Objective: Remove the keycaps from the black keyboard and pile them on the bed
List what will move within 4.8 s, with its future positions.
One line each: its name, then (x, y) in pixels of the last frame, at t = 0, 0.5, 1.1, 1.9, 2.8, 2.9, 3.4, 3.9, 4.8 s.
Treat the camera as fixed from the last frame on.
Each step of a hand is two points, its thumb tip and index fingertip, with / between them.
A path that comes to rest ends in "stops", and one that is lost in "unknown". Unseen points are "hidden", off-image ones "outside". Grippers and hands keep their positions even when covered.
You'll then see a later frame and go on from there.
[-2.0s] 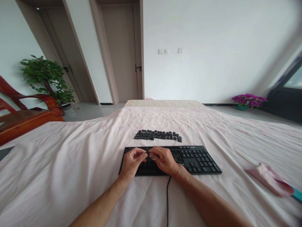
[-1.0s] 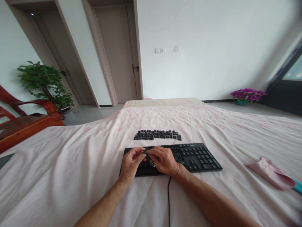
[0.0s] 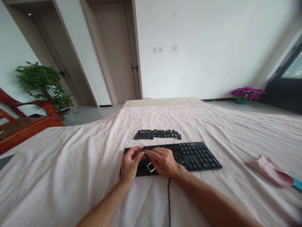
metal wire keycap puller: (151, 167) (151, 167) (152, 164) (151, 162) (150, 161) (152, 162) (152, 150) (158, 134) (156, 134)
black keycap: (143, 149) (143, 150) (144, 150) (145, 153) (145, 153) (146, 153) (149, 149) (155, 138) (154, 138)
left hand: (143, 152)/(141, 148) (144, 152)/(142, 148) (144, 153)/(142, 149) (146, 155)/(142, 149) (143, 155)/(142, 147) (144, 156)/(142, 146) (143, 155)/(141, 145) (144, 160)/(148, 153) (143, 160)/(149, 155)
right hand: (152, 157)/(145, 153) (151, 157)/(145, 151) (150, 156)/(146, 151) (149, 155)/(147, 154) (150, 154)/(147, 151) (150, 154)/(146, 152) (153, 149)/(151, 149) (158, 136)/(158, 137) (156, 137)/(157, 137)

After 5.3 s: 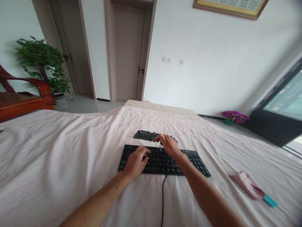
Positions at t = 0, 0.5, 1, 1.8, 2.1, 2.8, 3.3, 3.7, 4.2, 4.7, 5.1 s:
metal wire keycap puller: (161, 146) (161, 153) (161, 149) (163, 152) (169, 152) (171, 160) (160, 156) (155, 156) (159, 149) hidden hidden
black keycap: hidden hidden hidden hidden (157, 157) (153, 150) (151, 149) (152, 151) (156, 148) (159, 140) (158, 141)
left hand: (145, 158)/(151, 154) (152, 161)/(153, 154) (154, 165)/(152, 162) (156, 161)/(153, 161) (156, 161)/(155, 159) (151, 156)/(151, 149) (152, 152)/(147, 143) (153, 153)/(149, 144) (151, 156)/(152, 148) (149, 157)/(153, 154) (149, 157)/(153, 154)
right hand: (160, 134)/(154, 139) (161, 148)/(158, 148) (156, 153)/(154, 160) (157, 154)/(155, 161) (161, 154)/(158, 161) (162, 154)/(156, 152) (158, 153)/(153, 147) (157, 153)/(153, 151) (159, 148)/(157, 149) (162, 140)/(161, 140) (160, 140)/(160, 140)

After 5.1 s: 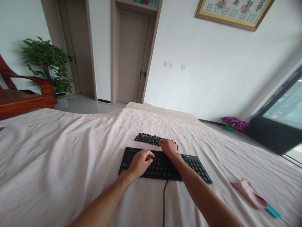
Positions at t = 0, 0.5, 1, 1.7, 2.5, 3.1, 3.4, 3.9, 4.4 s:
metal wire keycap puller: hidden hidden (166, 154) (164, 157) (166, 152) (174, 154) (176, 156) (182, 158) (162, 156)
black keycap: hidden hidden hidden hidden hidden hidden (163, 163) (158, 159) (157, 157)
left hand: (150, 160)/(154, 158) (151, 161)/(154, 159) (152, 162)/(155, 159) (153, 162)/(154, 164) (156, 165)/(158, 166) (162, 167)/(160, 165) (161, 163)/(161, 162) (157, 162)/(159, 157) (157, 160)/(155, 149)
right hand: (161, 143)/(161, 144) (161, 141)/(161, 143) (166, 145)/(159, 148) (162, 156)/(155, 162) (163, 154)/(158, 162) (169, 155)/(164, 166) (171, 155)/(163, 163) (176, 156)/(167, 155) (159, 156)/(157, 154)

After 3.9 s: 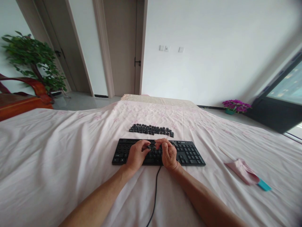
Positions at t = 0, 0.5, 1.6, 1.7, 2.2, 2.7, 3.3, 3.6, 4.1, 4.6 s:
metal wire keycap puller: (172, 144) (153, 143) hidden hidden hidden (161, 142) (163, 138) (159, 144) (162, 145) (159, 145)
black keycap: (150, 147) (147, 145) (156, 134) stops
left hand: (149, 150)/(150, 145) (148, 148)/(146, 138) (145, 148)/(149, 140) (145, 148)/(149, 140) (145, 148)/(149, 141) (147, 148)/(151, 144) (149, 151)/(153, 147) (149, 151)/(152, 148) (157, 153)/(155, 153) (158, 149)/(157, 152)
right hand: (165, 142)/(156, 142) (150, 144)/(148, 142) (159, 133)/(159, 134) (158, 133)/(158, 134) (157, 131)/(159, 133) (160, 132)/(157, 136) (157, 145)/(154, 148) (154, 148)/(152, 150) (157, 147)/(155, 151) (159, 148)/(156, 151)

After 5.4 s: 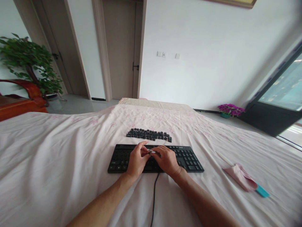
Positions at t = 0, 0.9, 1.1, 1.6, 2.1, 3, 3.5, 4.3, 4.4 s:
metal wire keycap puller: (152, 152) hidden hidden hidden (165, 141) (164, 147) (165, 146) (159, 149) (158, 152)
black keycap: (149, 151) (157, 139) stops
black keycap: hidden hidden hidden hidden hidden hidden (158, 157) (156, 150) (155, 150)
left hand: (150, 153)/(147, 143) (147, 154)/(150, 146) (147, 154)/(151, 147) (147, 154)/(151, 149) (148, 155)/(152, 151) (157, 159)/(156, 159) (161, 157)/(159, 160) (152, 152)/(156, 147) (151, 152)/(155, 147)
right hand: (152, 153)/(151, 152) (159, 138)/(158, 138) (158, 138)/(157, 138) (158, 136)/(159, 138) (163, 137)/(157, 140) (159, 151)/(154, 157) (165, 151)/(160, 160) (159, 150)/(157, 149) (158, 155)/(157, 154)

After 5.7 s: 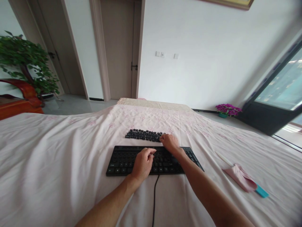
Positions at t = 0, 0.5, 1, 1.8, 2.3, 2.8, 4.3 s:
metal wire keycap puller: hidden (165, 135) (164, 152) (166, 151) (171, 152) (164, 146) (165, 155)
left hand: (150, 156)/(157, 152) (152, 156)/(157, 152) (154, 159)/(159, 157) (162, 162)/(161, 163) (163, 158)/(162, 159) (158, 159)/(161, 155) (159, 155)/(160, 150)
right hand: (161, 139)/(162, 141) (164, 132)/(162, 138) (163, 150)/(161, 152) (163, 152)/(161, 161) (169, 153)/(164, 161) (167, 148)/(162, 146) (163, 154)/(159, 150)

